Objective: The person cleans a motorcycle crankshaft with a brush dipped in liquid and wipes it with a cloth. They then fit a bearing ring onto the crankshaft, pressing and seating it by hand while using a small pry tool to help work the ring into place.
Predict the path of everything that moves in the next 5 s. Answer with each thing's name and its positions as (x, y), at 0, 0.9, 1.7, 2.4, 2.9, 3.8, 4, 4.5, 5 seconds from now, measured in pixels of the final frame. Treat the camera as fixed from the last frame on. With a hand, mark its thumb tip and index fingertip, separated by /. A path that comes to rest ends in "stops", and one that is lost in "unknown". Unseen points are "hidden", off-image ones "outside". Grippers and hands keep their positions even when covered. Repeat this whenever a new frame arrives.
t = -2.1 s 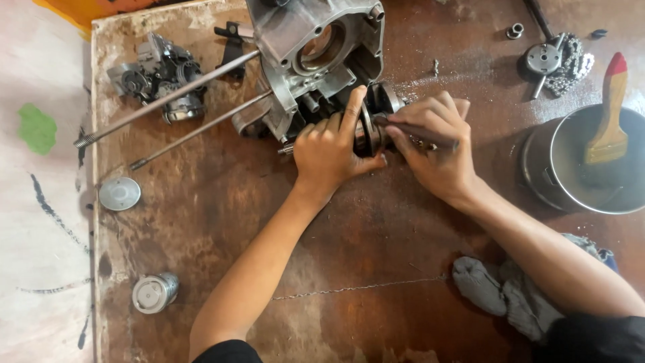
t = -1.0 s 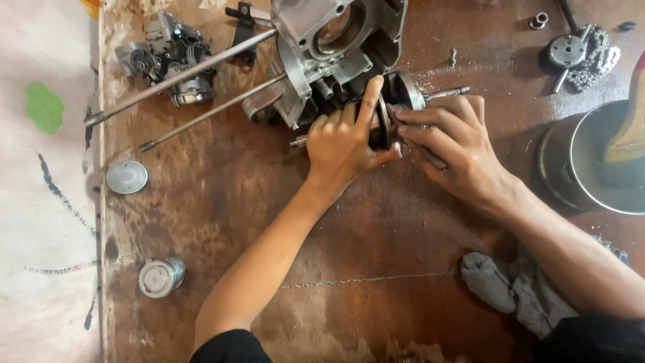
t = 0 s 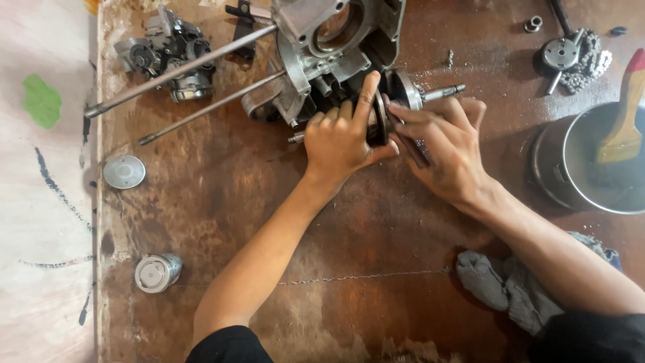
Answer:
small dark metal pry tool: (408, 140) (404, 118) (399, 111) (401, 132) (395, 136) (396, 145) (399, 128) (398, 137) (393, 139)
right hand: (393, 140)/(401, 122) (399, 126)/(394, 102) (389, 122)/(383, 97) (391, 132)/(387, 114) (389, 137)/(384, 111) (382, 142)/(383, 121) (387, 127)/(386, 111) (385, 141)/(388, 118) (390, 142)/(397, 128)

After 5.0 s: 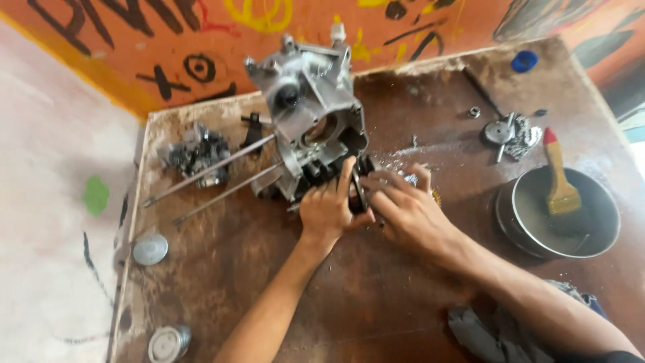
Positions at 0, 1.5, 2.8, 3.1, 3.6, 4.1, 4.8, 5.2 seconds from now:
small dark metal pry tool: (374, 207) (378, 195) (383, 199) (382, 198) (376, 197) (376, 194) (373, 208) (374, 200)
right hand: (372, 209)/(375, 198) (371, 199)/(367, 181) (376, 200)/(371, 184) (376, 196)/(370, 181) (375, 202)/(364, 181) (375, 201)/(367, 184) (368, 206)/(364, 190) (363, 200)/(361, 182)

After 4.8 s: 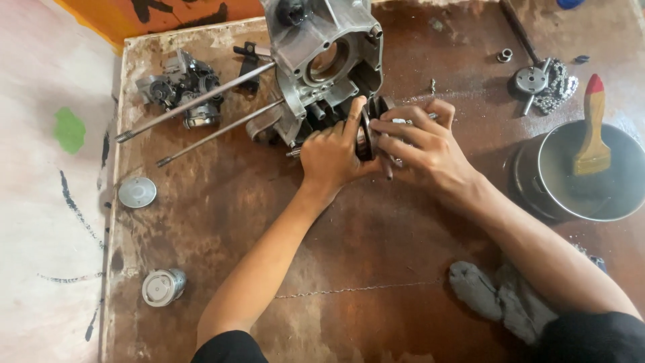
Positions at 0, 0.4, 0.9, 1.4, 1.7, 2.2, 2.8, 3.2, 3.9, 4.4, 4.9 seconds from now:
small dark metal pry tool: (384, 157) (386, 148) (385, 146) (388, 156) (388, 154) (413, 121) (394, 161) (398, 148) (387, 158) (383, 146) (394, 141)
left hand: (395, 163)/(355, 93) (395, 161)/(353, 92) (393, 162)/(353, 93) (391, 167)/(353, 93) (394, 160)/(355, 91) (391, 155)/(354, 94) (389, 164)/(356, 96) (395, 162)/(357, 97) (395, 167)/(359, 94) (388, 148)/(358, 92) (393, 167)/(352, 97)
right hand: (379, 156)/(376, 136) (373, 148)/(373, 128) (379, 150)/(376, 128) (381, 156)/(380, 131) (384, 158)/(380, 136) (406, 126)/(406, 110) (401, 152)/(388, 132) (398, 151)/(389, 131) (396, 159)/(388, 134) (384, 150)/(384, 129) (389, 146)/(391, 131)

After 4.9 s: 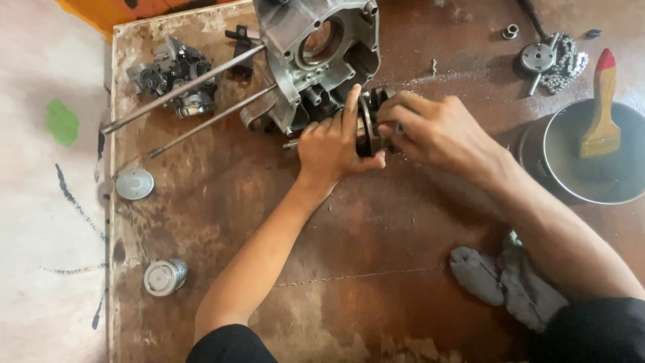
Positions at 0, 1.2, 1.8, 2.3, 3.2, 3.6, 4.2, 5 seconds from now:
small dark metal pry tool: (393, 127) (388, 134) (396, 126) (395, 140) (399, 137) (396, 144) (408, 126) (396, 126)
right hand: (388, 133)/(390, 117) (382, 144)/(379, 123) (385, 129)/(382, 110) (394, 148)/(385, 127) (385, 139)/(387, 122) (386, 141)/(386, 126) (390, 120)/(390, 110) (409, 137)/(394, 127)

